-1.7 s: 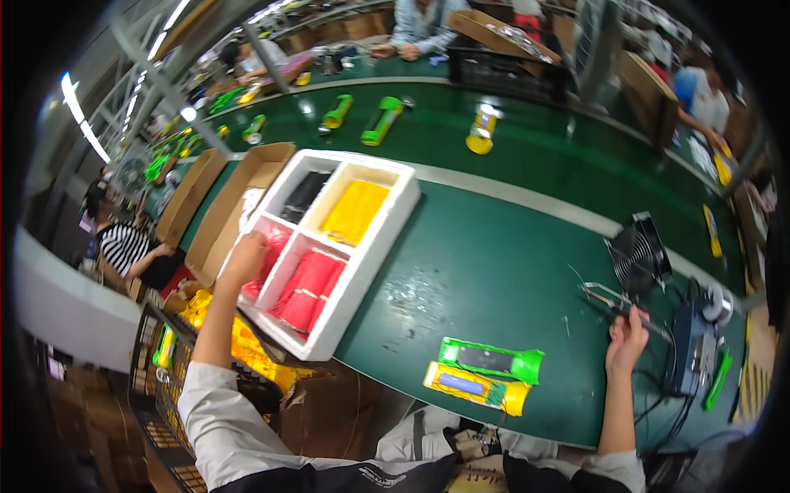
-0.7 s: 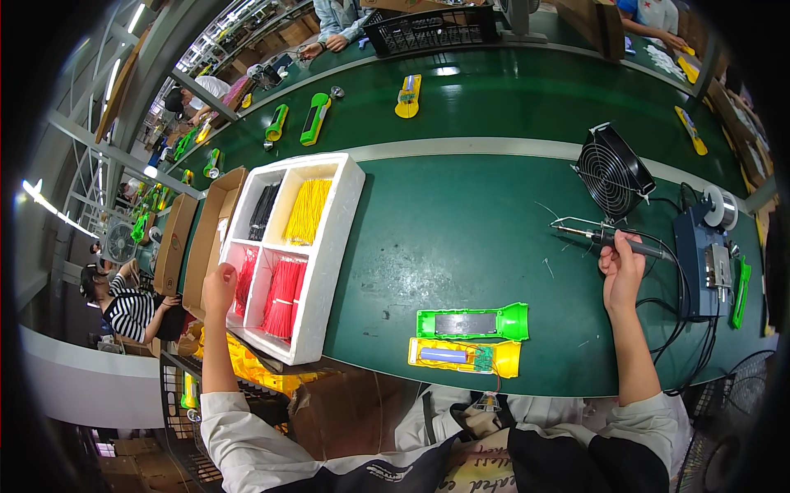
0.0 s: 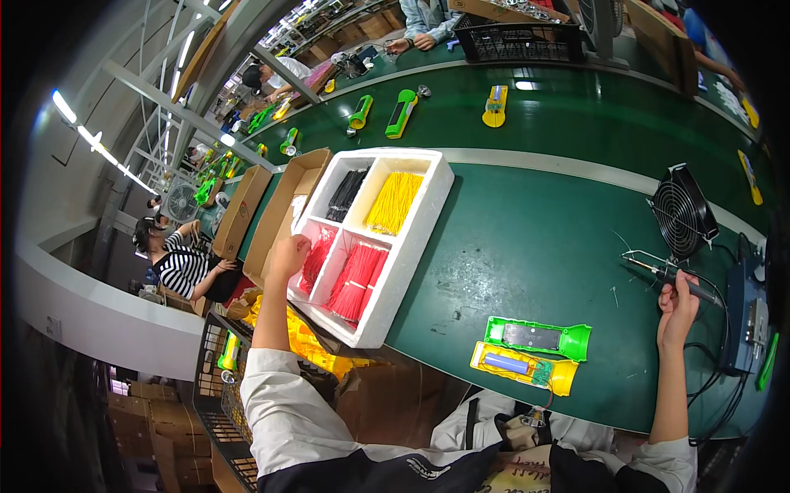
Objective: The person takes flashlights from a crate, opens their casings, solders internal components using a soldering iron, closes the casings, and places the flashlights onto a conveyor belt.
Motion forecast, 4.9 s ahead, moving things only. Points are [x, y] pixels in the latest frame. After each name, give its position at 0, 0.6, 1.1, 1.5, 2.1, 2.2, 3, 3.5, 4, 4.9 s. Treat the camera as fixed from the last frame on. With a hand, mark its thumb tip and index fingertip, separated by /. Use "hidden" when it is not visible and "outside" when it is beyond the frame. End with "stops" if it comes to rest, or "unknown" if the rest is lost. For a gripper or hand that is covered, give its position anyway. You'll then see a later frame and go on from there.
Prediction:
left hand: [308, 244]/[307, 243] [302, 246]/[301, 243] [283, 238]/[281, 234] [284, 238]/[285, 240] [286, 240]/[289, 238] [283, 238]/[287, 238] [298, 259]/[301, 258] [301, 260]/[299, 262] [303, 258]/[298, 259] [303, 253]/[305, 255]

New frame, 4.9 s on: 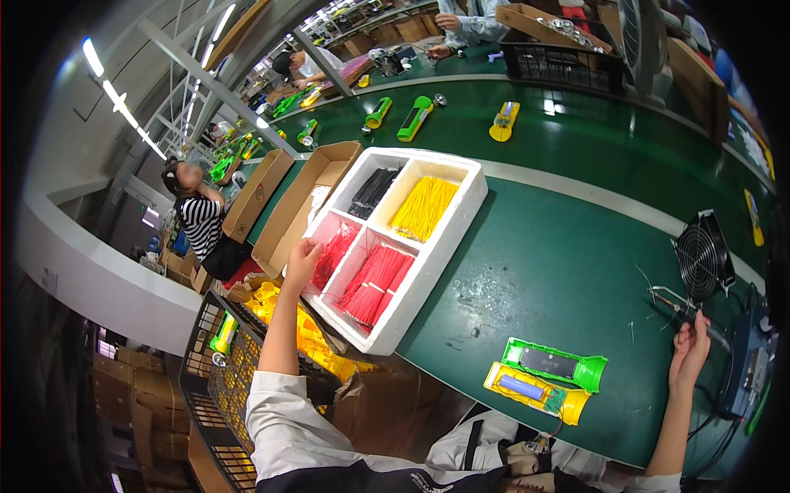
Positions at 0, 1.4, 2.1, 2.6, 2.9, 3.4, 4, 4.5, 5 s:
soldering iron: [691, 317] [686, 316] [684, 332] [674, 343] [668, 340] [677, 346] [662, 373] [664, 369] [693, 343]
yellow flashlight half with battery and circuit board: [536, 393] [536, 393] [536, 393] [536, 393] [536, 394] [561, 356] stops
short red wire: [323, 246] [350, 229] [543, 421] [546, 389] [554, 383] [568, 373] [586, 404] [584, 393] [585, 393]
left hand: [318, 245]/[320, 248] [341, 241]/[352, 233] [530, 427]/[529, 422] [526, 397]/[528, 396] [503, 410]/[502, 408] [556, 374]/[553, 369] [574, 419]/[579, 412] [575, 415]/[584, 404] [577, 415]/[584, 401]
right hand: [701, 314]/[698, 313] [696, 311]/[693, 315] [699, 329]/[695, 327] [689, 339]/[687, 333] [684, 334]/[680, 333] [694, 342]/[692, 337] [674, 364]/[679, 361] [677, 360]/[684, 356] [704, 338]/[707, 340]

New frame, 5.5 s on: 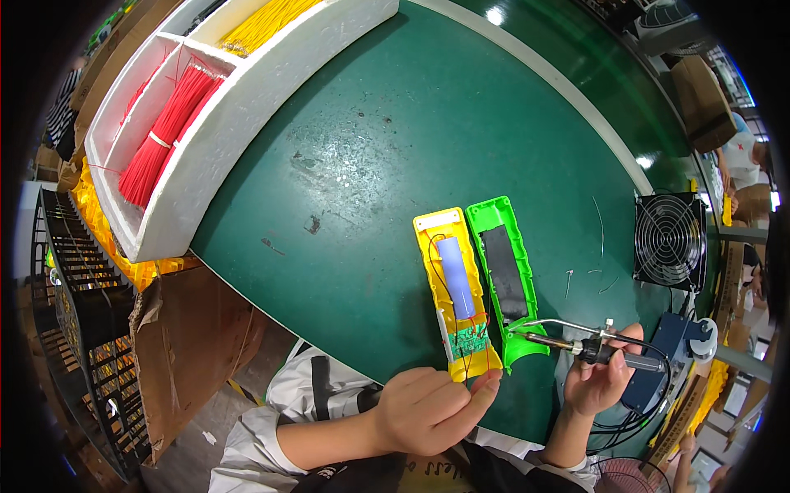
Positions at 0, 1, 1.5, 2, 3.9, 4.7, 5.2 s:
soldering iron: [596, 352] [588, 350] [589, 348] [583, 345] [602, 325] [603, 321] [584, 318]
short red wire: [489, 359] [492, 355] [493, 354] [493, 354] [468, 348] [501, 355] [490, 349]
left hand: [477, 387]/[488, 385] [484, 383]/[493, 382] [486, 382]/[493, 379] [487, 386]/[491, 381] [454, 397]/[457, 388] [504, 372]/[505, 376] [501, 360]/[498, 368]
right hand: [618, 354]/[624, 340] [610, 347]/[613, 338] [610, 346]/[613, 338] [606, 341]/[608, 336] [623, 326]/[619, 322] [630, 317]/[626, 316] [609, 305]/[606, 297]

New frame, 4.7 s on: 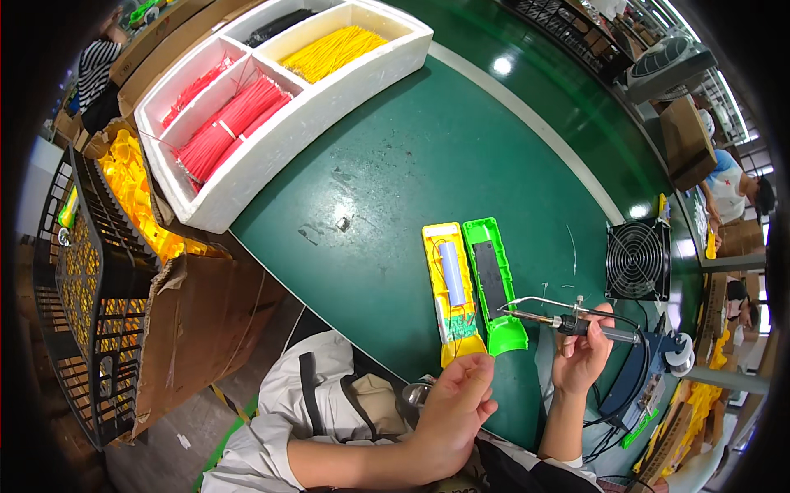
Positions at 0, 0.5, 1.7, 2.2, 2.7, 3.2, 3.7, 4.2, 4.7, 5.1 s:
soldering iron: [575, 325] [558, 323] [552, 325] [552, 325] [553, 324] [552, 324] [567, 321] [566, 312] stops
left hand: [489, 360]/[490, 366] [486, 352]/[483, 362] [482, 348]/[486, 355] [482, 348]/[485, 355] [482, 349]/[486, 356] [482, 347]/[488, 354] [482, 345]/[488, 354] [483, 346]/[486, 353] [483, 352]/[484, 356] [410, 382]/[415, 376]
right hand: [598, 319]/[596, 321] [579, 310]/[578, 306] [570, 312]/[573, 309] [570, 312]/[572, 309] [571, 313]/[573, 309] [571, 312]/[571, 309] [584, 312]/[586, 305] [587, 304]/[587, 300] [585, 302]/[583, 303] [588, 300]/[587, 297]

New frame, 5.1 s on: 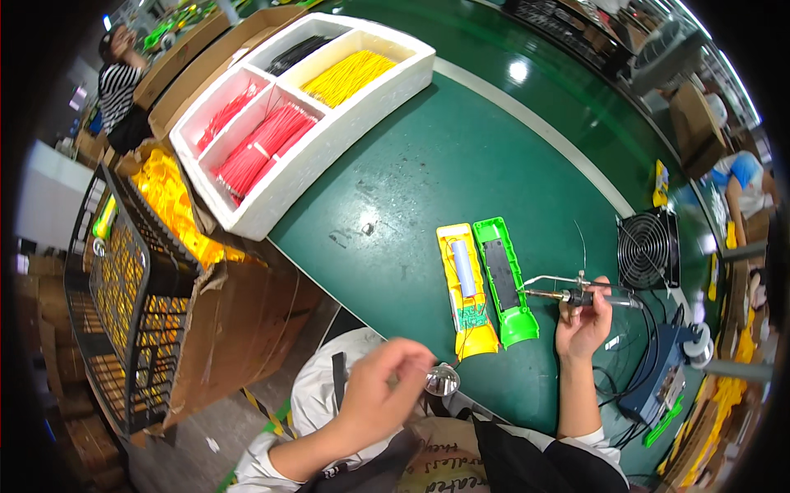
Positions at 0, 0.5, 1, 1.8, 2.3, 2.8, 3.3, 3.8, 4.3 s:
soldering iron: [580, 298] [582, 294] [578, 296] [588, 289] [589, 289] [558, 372] [531, 373] stops
yellow flashlight half with battery and circuit board: [465, 290] [465, 290] [465, 290] [459, 303] [427, 330] stops
left hand: [430, 368]/[434, 363] [459, 363]/[451, 362] [460, 388]/[463, 370] [419, 277]/[427, 259] [382, 326]/[379, 313] [440, 324]/[443, 318] [440, 324]/[439, 321] stops
right hand: [599, 291]/[598, 288] [599, 289]/[595, 291] [599, 289]/[595, 292] [609, 285]/[605, 287] [610, 287]/[607, 288] [580, 375]/[588, 366] [538, 380]/[555, 370] stops

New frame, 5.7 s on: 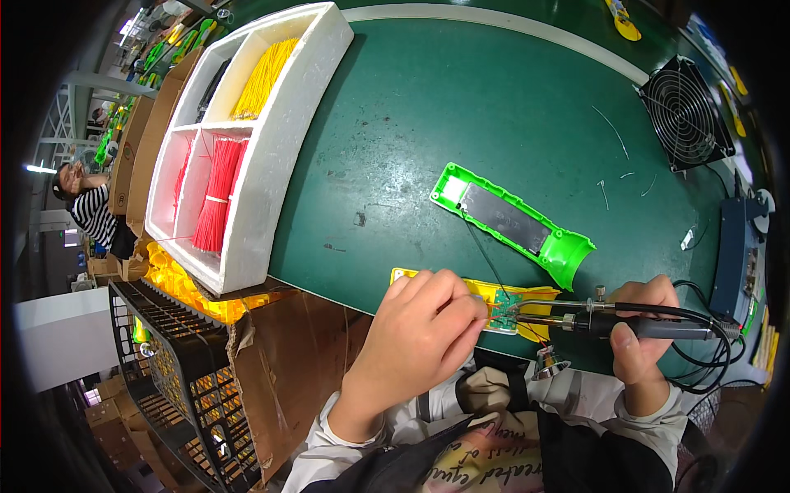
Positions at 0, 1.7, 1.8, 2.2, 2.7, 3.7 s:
soldering iron: [599, 324] [598, 330] [597, 329] [601, 329] [622, 312] [618, 308]
right hand: [610, 330]/[630, 309] [607, 340]/[629, 315] [606, 339]/[629, 315] [611, 339]/[633, 315] [631, 318]/[647, 301] [628, 307]/[640, 294]

